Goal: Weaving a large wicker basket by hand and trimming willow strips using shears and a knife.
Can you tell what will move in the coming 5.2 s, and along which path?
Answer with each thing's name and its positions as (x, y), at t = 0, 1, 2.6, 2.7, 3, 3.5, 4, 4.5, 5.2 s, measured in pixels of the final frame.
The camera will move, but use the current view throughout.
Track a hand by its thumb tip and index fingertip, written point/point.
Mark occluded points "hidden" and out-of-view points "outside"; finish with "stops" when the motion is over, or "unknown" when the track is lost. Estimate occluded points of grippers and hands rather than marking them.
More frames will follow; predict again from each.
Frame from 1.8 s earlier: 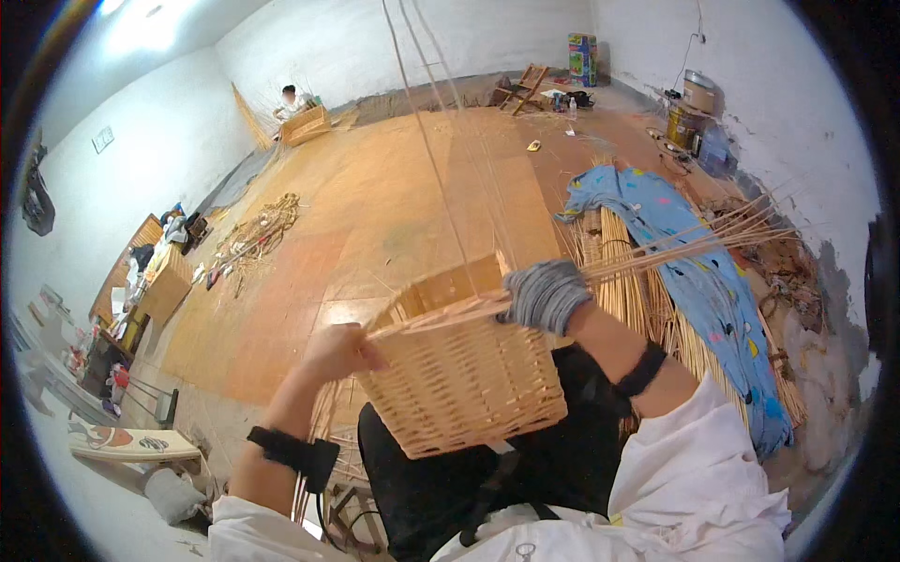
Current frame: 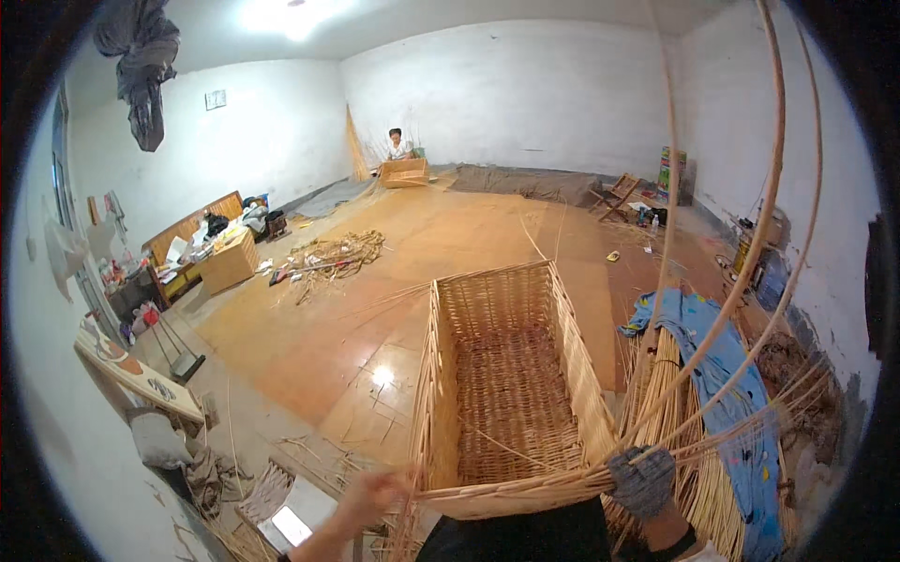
rectangular wicker basket: (513, 393) (502, 381) (549, 385) (550, 387) (537, 387) (533, 388) (530, 385) (533, 382) (510, 378)
left hand: (419, 479)/(418, 466) (567, 433)/(581, 407) (561, 422)/(569, 411) (563, 421)/(570, 411) (559, 402)/(558, 396) (564, 381)/(558, 380) (558, 390)/(553, 388) (565, 395)/(560, 394) (585, 408)/(580, 401)
right hand: (609, 473)/(619, 459) (570, 437)/(572, 407) (599, 419)/(595, 411) (598, 417)/(594, 410) (594, 399)/(592, 393) (610, 405)/(611, 392) (619, 406)/(610, 394) (615, 407)/(599, 397) (617, 435)/(602, 411)

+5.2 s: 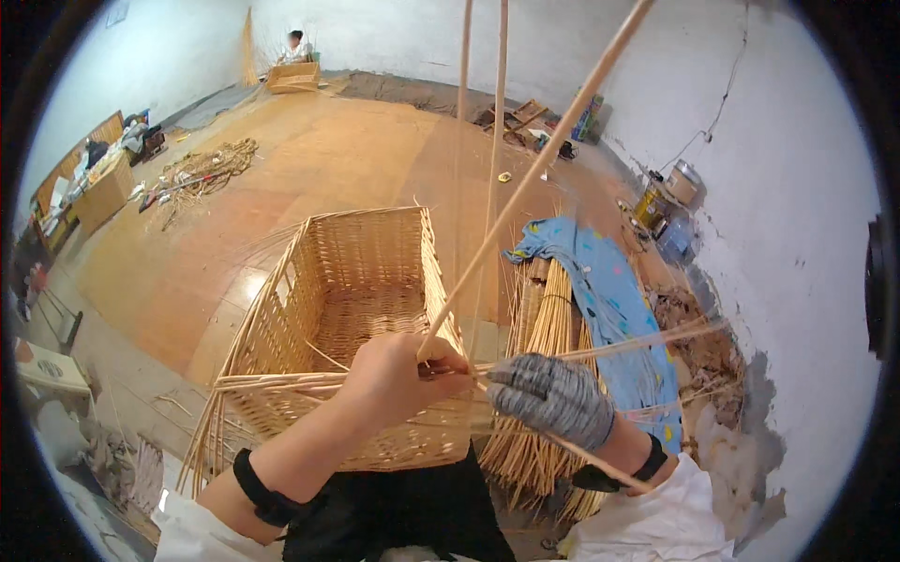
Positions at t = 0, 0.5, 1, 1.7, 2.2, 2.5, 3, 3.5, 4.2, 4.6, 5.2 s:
rectangular wicker basket: (359, 334) (360, 328) (367, 322) (358, 326) (361, 326) (346, 329) (342, 328) (350, 334) (387, 335) (396, 342) (394, 335)
left hand: (464, 380)/(458, 368) (459, 388)/(447, 377) (471, 398)/(463, 388) (467, 413)/(458, 394) (478, 409)/(460, 394) (494, 409)/(464, 400) (502, 411)/(473, 407) (486, 441)/(491, 383) (378, 360)/(361, 344) (475, 331)/(488, 308) (483, 371)/(493, 348)
right hand: (509, 417)/(489, 389) (512, 403)/(508, 381) (498, 369)/(492, 346) (470, 373)/(475, 358) (466, 337)/(464, 319) (491, 351)/(475, 265) (486, 309)/(460, 255) (484, 269)/(490, 270) (459, 360)/(474, 329) (476, 363)/(498, 340) (467, 378)/(495, 359)

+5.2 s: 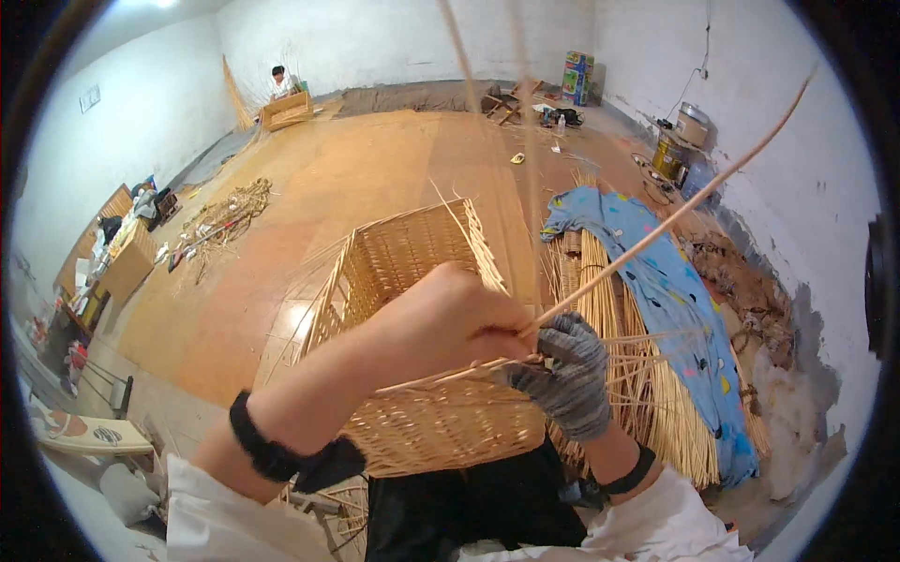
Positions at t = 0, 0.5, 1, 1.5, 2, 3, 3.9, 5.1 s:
rectangular wicker basket: (425, 341) (409, 335) (408, 330) (405, 344) (415, 344) (428, 322) (434, 312) (430, 327)
left hand: (513, 360)/(519, 336) (489, 389)/(489, 363) (461, 359)/(459, 358) (497, 340)/(479, 331) (487, 413)/(459, 388) (443, 423)/(420, 407) (456, 449)/(443, 420) (457, 390)/(451, 343)
right hand: (503, 368)/(527, 345) (477, 393)/(495, 357) (533, 350)/(540, 335) (536, 355)/(541, 349) (508, 377)/(510, 354) (397, 235)/(390, 185) (470, 367)/(479, 329) (573, 385)/(561, 375)

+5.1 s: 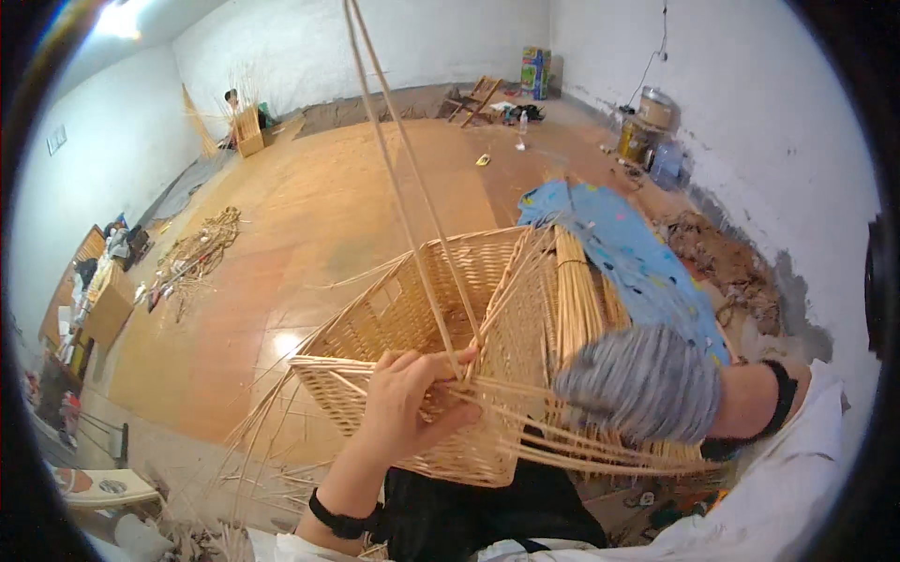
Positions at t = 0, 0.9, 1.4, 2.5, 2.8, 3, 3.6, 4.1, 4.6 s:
rectangular wicker basket: (436, 351) (425, 361) (433, 345) (466, 328) (455, 330) (446, 337) (438, 343) (448, 337) (470, 355)
left hand: (471, 411)/(459, 365) (475, 381)/(473, 367) (496, 443)/(476, 410) (487, 458)/(492, 399) (490, 449)/(493, 391) (502, 436)/(485, 408) (559, 438)/(537, 416) (570, 441)/(555, 417) (376, 399)/(352, 345)
right hand: (587, 396)/(573, 387) (480, 352)/(481, 342) (532, 316)/(542, 301) (506, 323)/(486, 319) (515, 376)/(490, 362) (535, 392)/(517, 355) (553, 416)/(556, 337) (549, 384)/(571, 326) (584, 446)/(592, 395)

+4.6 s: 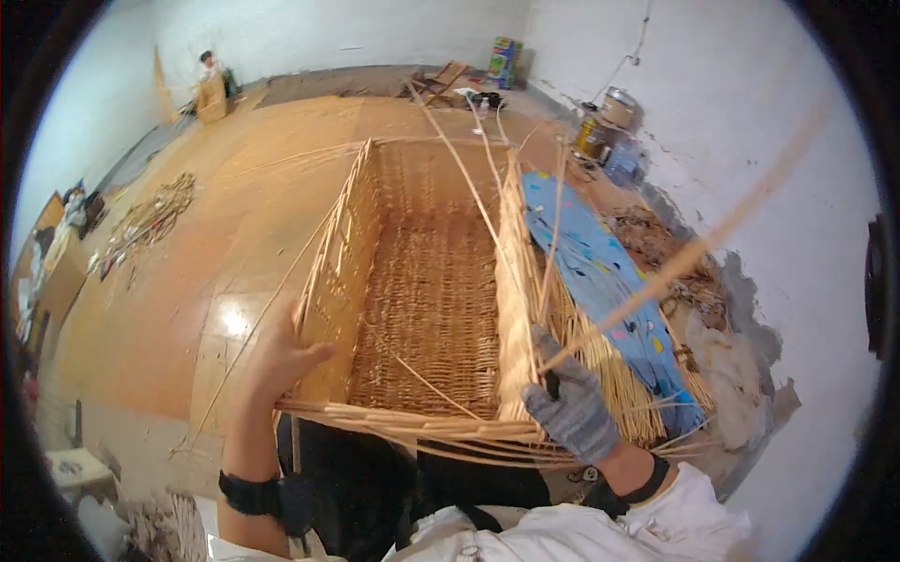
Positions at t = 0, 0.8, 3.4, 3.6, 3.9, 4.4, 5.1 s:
rectangular wicker basket: (419, 298) (389, 348) (384, 350) stops
left hand: (324, 346)/(303, 290) (348, 446)/(327, 415) (383, 326)/(372, 313) (368, 312)/(379, 302) (158, 365)/(161, 357) (406, 311)/(415, 311) (429, 310)/(437, 319)
right hand: (529, 390)/(535, 341) (497, 426)/(497, 395) (480, 412)/(483, 388) (477, 405)/(480, 384) (482, 398)/(480, 372) (497, 401)/(476, 380) (476, 396)/(471, 346)

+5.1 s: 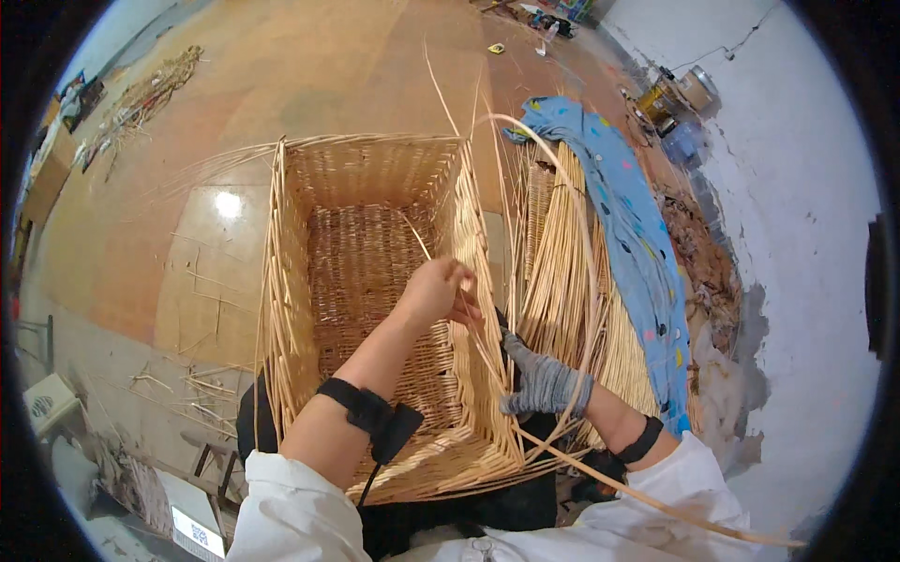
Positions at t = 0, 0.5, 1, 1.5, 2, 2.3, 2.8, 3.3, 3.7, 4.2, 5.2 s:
rectangular wicker basket: (382, 309) (385, 309) (391, 314) (396, 336) (385, 319) (387, 317) (388, 331) (385, 323) (388, 321) (390, 322) (391, 309)
left hand: (459, 267)/(467, 279) (426, 241)/(436, 247) (495, 357)/(492, 343) (449, 386)/(473, 389) (510, 398)/(496, 397) (513, 393)/(492, 396) (459, 473)/(447, 456) (499, 388)/(511, 379) (500, 396)/(505, 391) (383, 299)/(409, 243) (317, 362)/(325, 305)
right hand: (498, 405)/(504, 328) (503, 401)/(504, 322) (499, 394)/(499, 328) (652, 390)/(650, 379) (553, 311)/(544, 302) (548, 352)/(543, 330) (496, 430)/(515, 396) (512, 428)/(523, 392) (519, 350)/(521, 347) (460, 314)/(488, 264) (480, 363)/(507, 320)

